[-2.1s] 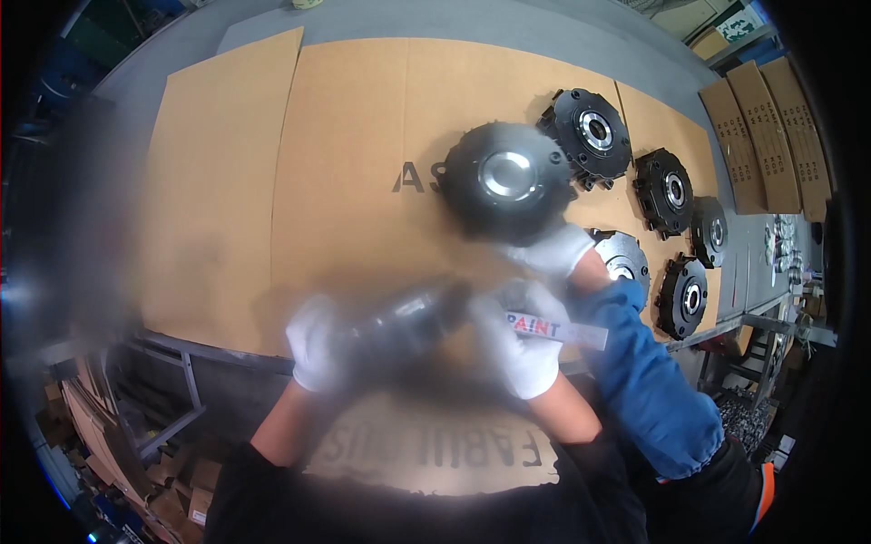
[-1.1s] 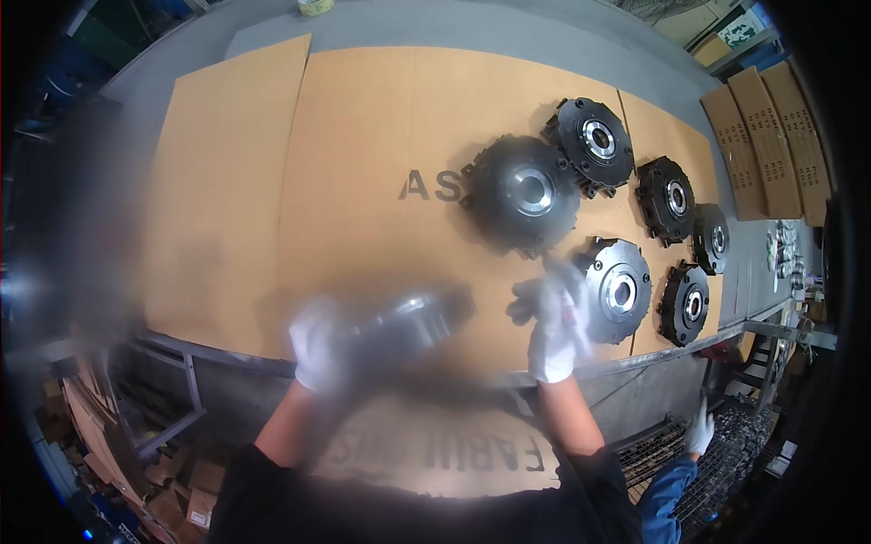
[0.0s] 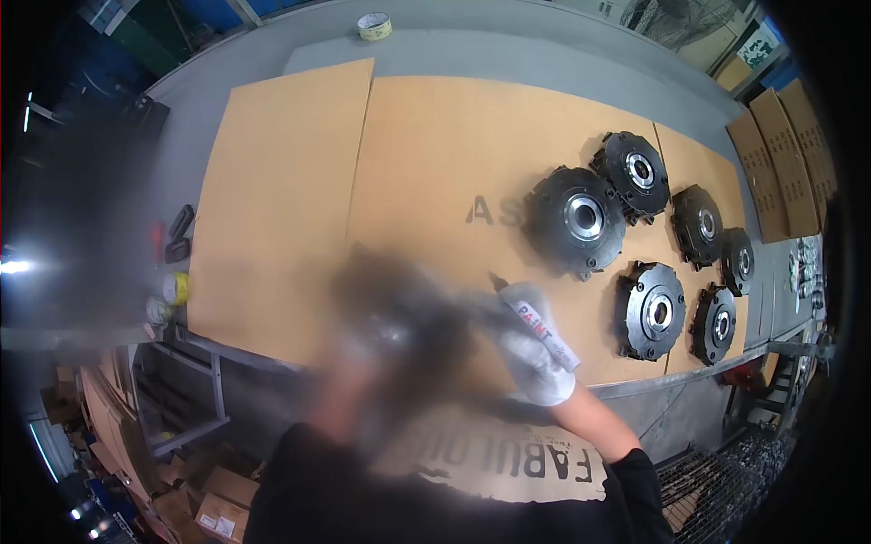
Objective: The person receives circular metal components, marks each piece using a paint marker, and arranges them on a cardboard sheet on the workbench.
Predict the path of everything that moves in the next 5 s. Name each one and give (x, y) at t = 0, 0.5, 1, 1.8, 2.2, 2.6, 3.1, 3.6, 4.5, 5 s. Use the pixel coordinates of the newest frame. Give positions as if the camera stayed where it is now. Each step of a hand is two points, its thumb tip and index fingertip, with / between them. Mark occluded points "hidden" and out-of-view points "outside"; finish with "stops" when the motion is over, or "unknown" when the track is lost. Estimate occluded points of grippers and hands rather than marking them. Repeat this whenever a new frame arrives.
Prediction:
white paint marker: (536, 324) (558, 291) (620, 326) (583, 333) (561, 337) (574, 330) (606, 360) (623, 379) (610, 369) (603, 367)
round black metal component: (401, 316) (432, 287) (445, 174) (420, 297) (433, 299) (436, 308) (431, 254) (434, 179) (439, 182) (441, 183)
left hand: (376, 292)/(397, 283) (373, 279)/(393, 266) (392, 171)/(412, 160) (374, 279)/(396, 260) (391, 289)/(399, 268) (371, 283)/(407, 261) (360, 253)/(386, 232) (388, 186)/(406, 170) (369, 217)/(376, 228) (387, 238)/(392, 212)
right hand: (506, 347)/(510, 297) (546, 298)/(545, 264) (620, 329)/(614, 306) (537, 321)/(541, 306) (535, 319)/(542, 304) (538, 318)/(545, 311) (594, 345)/(592, 340) (610, 357)/(608, 355) (598, 350)/(587, 337) (587, 347)/(581, 334)

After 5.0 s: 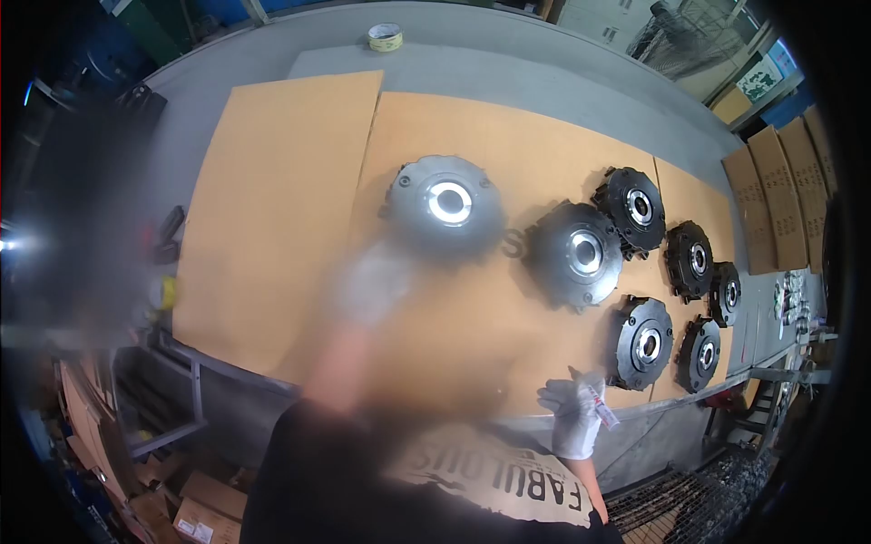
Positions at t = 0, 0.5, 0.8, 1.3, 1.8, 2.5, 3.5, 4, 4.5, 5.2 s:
white paint marker: (596, 400) (595, 400) (606, 403) (568, 378) (531, 365) (516, 389) (352, 188) (346, 219) (345, 223) (374, 220)
round black metal component: (445, 209) (437, 193) (436, 192) (436, 192) (436, 192) (436, 192) (442, 185) (438, 206) (434, 208) (456, 199)
left hand: (389, 264)/(394, 235) (379, 209)/(380, 200) (337, 197)/(319, 179) (450, 308)/(455, 298) (401, 334)/(450, 308) (480, 403)/(475, 328) (399, 199)/(393, 206) (379, 204)/(389, 208) (376, 209)/(384, 213) (421, 215)/(423, 219)
right hand: (583, 382)/(575, 367) (584, 383)/(572, 369) (598, 385)/(584, 371) (544, 370)/(558, 354) (512, 357)/(510, 353) (472, 384)/(484, 379) (505, 204)/(467, 219) (466, 251)/(461, 238) (455, 272)/(453, 244) (530, 372)/(525, 347)

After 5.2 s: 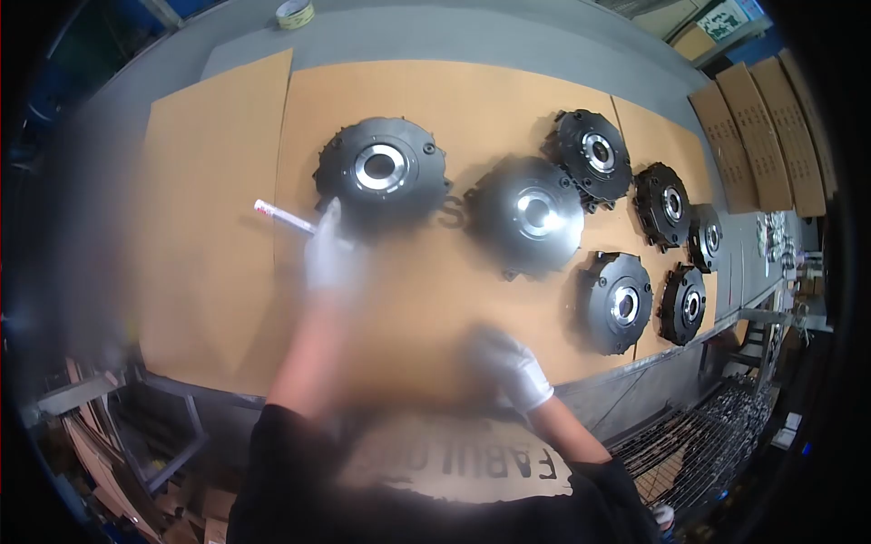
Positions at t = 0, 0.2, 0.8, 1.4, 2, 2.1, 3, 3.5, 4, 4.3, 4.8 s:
white paint marker: (288, 219) (290, 170) (437, 193) (430, 203) (445, 253) (441, 260) (426, 277) (430, 277) (435, 277) (400, 265) (408, 276)
round black metal component: (381, 174) (386, 136) stops
round black metal component: (531, 215) (531, 215) (531, 215) (521, 244) (521, 274) (516, 277) (511, 279) (515, 281) (521, 285) (514, 291) (514, 291)
left hand: (337, 203)/(343, 205) (330, 157)/(336, 165) (473, 217)/(469, 210) (462, 232)/(458, 234) (477, 283)/(476, 286) (472, 295)/(471, 294) (449, 302)/(451, 301) (451, 302)/(454, 302) (461, 303)/(463, 298) (421, 303)/(425, 300) (431, 297)/(427, 296)
right hand: (489, 357)/(482, 327) (526, 364)/(517, 340) (609, 264)/(594, 249) (593, 260)/(578, 254) (547, 354)/(535, 340) (525, 355)/(513, 345) (525, 349)/(521, 345) (516, 375)/(516, 350) (526, 406)/(527, 389) (530, 421)/(528, 419) (522, 430)/(521, 415)

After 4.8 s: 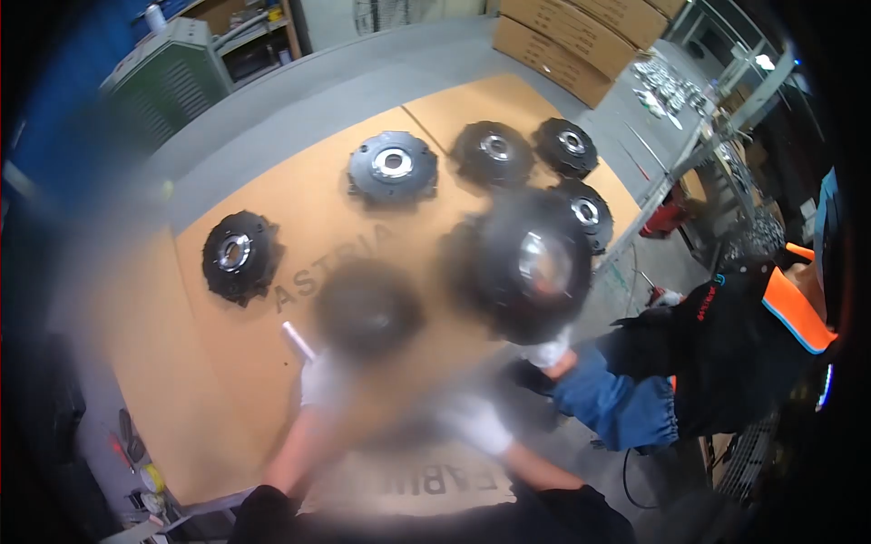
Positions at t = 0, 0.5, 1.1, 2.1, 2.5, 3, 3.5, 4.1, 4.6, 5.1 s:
white paint marker: (301, 343) (292, 349) (235, 356) (267, 352) (247, 359) (265, 344) (235, 357) (265, 263) (179, 357) (154, 390)
round black metal component: (240, 257) (240, 257) (240, 257) (240, 257) (240, 257) (240, 257) (240, 257) (239, 256) (170, 359) (147, 400)
round black metal component: (392, 169) (392, 169) (392, 169) (392, 169) (393, 155) (400, 126) (399, 129) (381, 153) (213, 254) (141, 295)
left hand: (326, 350)/(325, 351) (318, 355)/(324, 355) (258, 354)/(258, 346) (285, 356)/(293, 364) (265, 360)/(278, 363) (285, 350)/(291, 353) (262, 356)/(269, 364) (268, 282)/(245, 273) (183, 369)/(172, 369) (160, 402)/(151, 407)
right hand: (442, 418)/(437, 405) (440, 414)/(437, 408) (417, 390)/(416, 364) (394, 234)/(398, 236) (403, 154)/(397, 155) (462, 181)/(478, 165) (388, 156)/(397, 120) (379, 188)/(390, 144) (222, 282)/(212, 247) (154, 323)/(135, 295)

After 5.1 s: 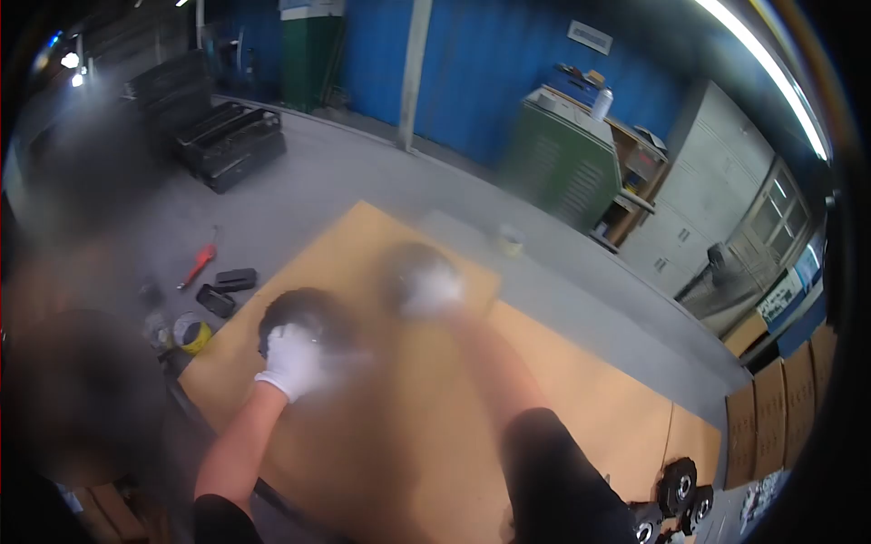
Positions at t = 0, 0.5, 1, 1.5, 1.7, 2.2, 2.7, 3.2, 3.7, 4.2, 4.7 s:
white paint marker: (344, 358) (325, 374) (336, 449) (281, 486) (275, 474) (337, 498) (411, 516) (300, 525) (349, 520) (404, 509) outside
round black metal component: (678, 479) (678, 477) (659, 430) (412, 372) (398, 357) stops
round black metal component: (699, 504) (699, 504) (699, 504) (699, 504) (699, 504) (697, 462) (691, 459) (453, 457) (303, 433) stops
left hand: (338, 376)/(313, 353) (332, 377)/(313, 368) (349, 446)/(329, 456) (293, 479)/(277, 492) (298, 476)/(291, 484) (404, 473)/(397, 463) (415, 511)/(402, 514) (310, 520)/(298, 529) (269, 521)/(260, 510) (416, 520)/(409, 509) outside
right hand: (405, 315)/(415, 272) (660, 468)/(685, 459) (637, 460)/(663, 418) (409, 408)/(391, 360) (405, 402)/(399, 356) (675, 473)/(695, 471) (681, 462)/(699, 445) (461, 514)/(446, 465) (342, 518)/(330, 461) outside/(644, 537) outside/(630, 534)

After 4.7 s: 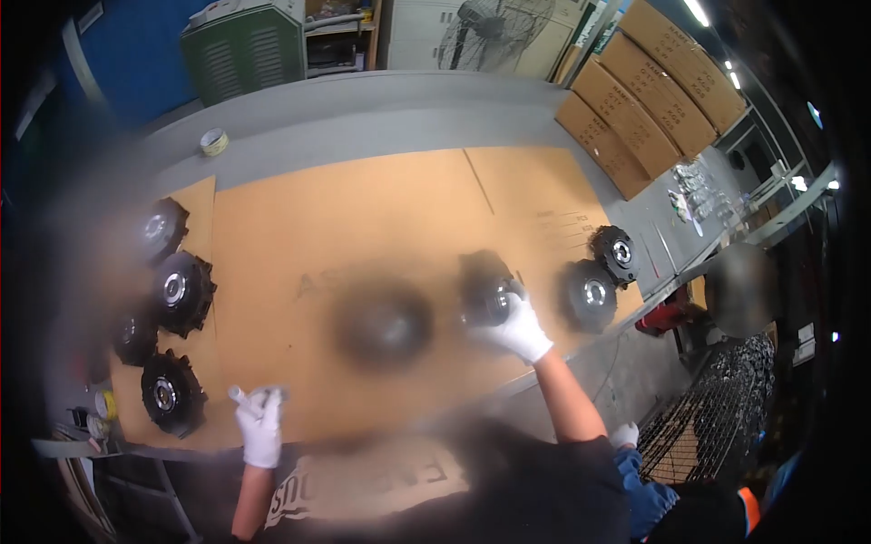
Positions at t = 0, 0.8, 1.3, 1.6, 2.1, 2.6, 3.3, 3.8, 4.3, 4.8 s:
white paint marker: (244, 401) (234, 404) (256, 413) (256, 398) (258, 376) (215, 344) (179, 323) (165, 329) (177, 376) (179, 402)
round black metal component: (490, 292) (275, 396) (290, 376) (304, 362) (283, 301) (278, 293) (236, 334) (234, 352) (239, 365) (239, 366)
left hand: (278, 395)/(281, 404) (269, 422)/(269, 424) (284, 433)/(279, 413) (308, 429)/(278, 400) (271, 386)/(252, 367) (238, 349)/(235, 344) (218, 335)/(206, 350) (193, 349)/(204, 352) (205, 385)/(215, 397) (211, 399)/(217, 413)
right hand: (469, 337)/(486, 296) (257, 375)/(265, 395) (294, 338)/(270, 366) (318, 324)/(287, 348) (287, 335)/(287, 329) (278, 342)/(280, 309) (268, 377)/(252, 322) (241, 379)/(245, 350) (265, 335)/(257, 351) (268, 338)/(257, 360)

